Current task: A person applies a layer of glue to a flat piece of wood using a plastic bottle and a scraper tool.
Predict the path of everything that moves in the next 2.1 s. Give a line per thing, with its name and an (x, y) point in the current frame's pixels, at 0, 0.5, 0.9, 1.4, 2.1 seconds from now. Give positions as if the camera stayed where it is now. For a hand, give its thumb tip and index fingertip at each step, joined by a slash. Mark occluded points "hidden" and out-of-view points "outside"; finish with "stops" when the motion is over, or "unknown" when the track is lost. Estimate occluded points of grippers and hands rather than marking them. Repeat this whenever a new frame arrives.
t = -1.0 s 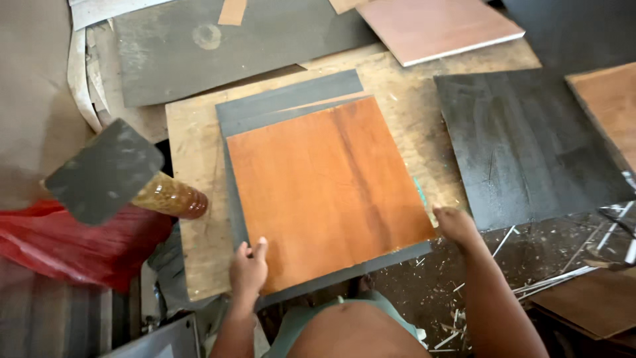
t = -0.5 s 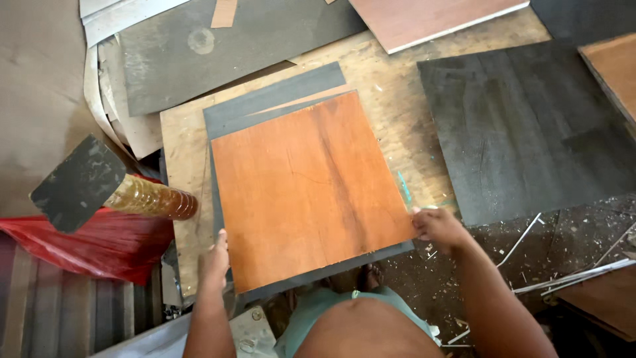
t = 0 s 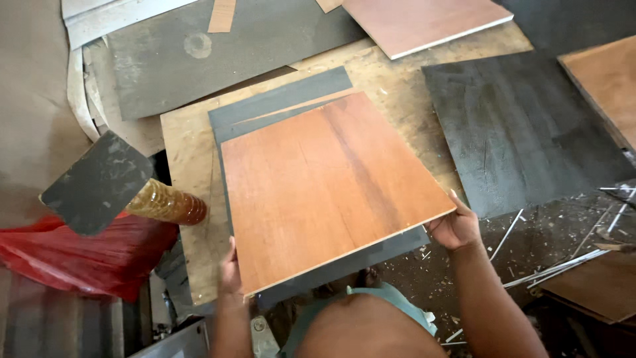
orange wooden board with dark streak: (318, 182) (310, 163) (285, 47) (277, 45) (281, 57)
left hand: (233, 239)/(256, 233) (219, 219)/(244, 210) (204, 71)/(221, 72) (218, 64)/(227, 71) (220, 76)/(222, 86)
right hand: (451, 193)/(432, 187) (459, 172)/(436, 165) (398, 37)/(383, 33) (364, 39)/(353, 39) (362, 48)/(357, 54)

